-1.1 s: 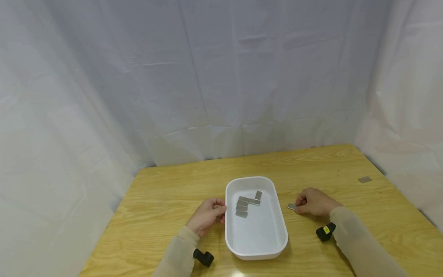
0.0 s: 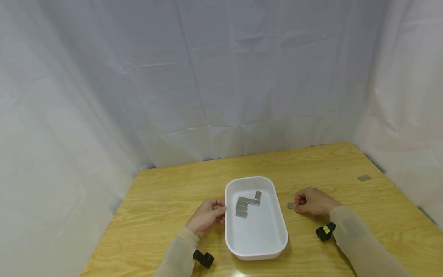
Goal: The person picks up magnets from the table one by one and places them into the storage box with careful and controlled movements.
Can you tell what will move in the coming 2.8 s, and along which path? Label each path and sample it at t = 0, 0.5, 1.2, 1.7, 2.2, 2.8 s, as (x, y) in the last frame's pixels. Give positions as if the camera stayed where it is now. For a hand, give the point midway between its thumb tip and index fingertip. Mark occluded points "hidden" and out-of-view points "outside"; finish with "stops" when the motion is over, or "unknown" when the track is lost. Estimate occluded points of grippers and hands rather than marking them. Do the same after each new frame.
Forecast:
small silver rectangular magnet: (291, 205) (293, 202) (298, 200) (297, 200) (297, 200) (295, 194)
right hand: (287, 205) (287, 199) (288, 199) (288, 199) (288, 199) (285, 193)

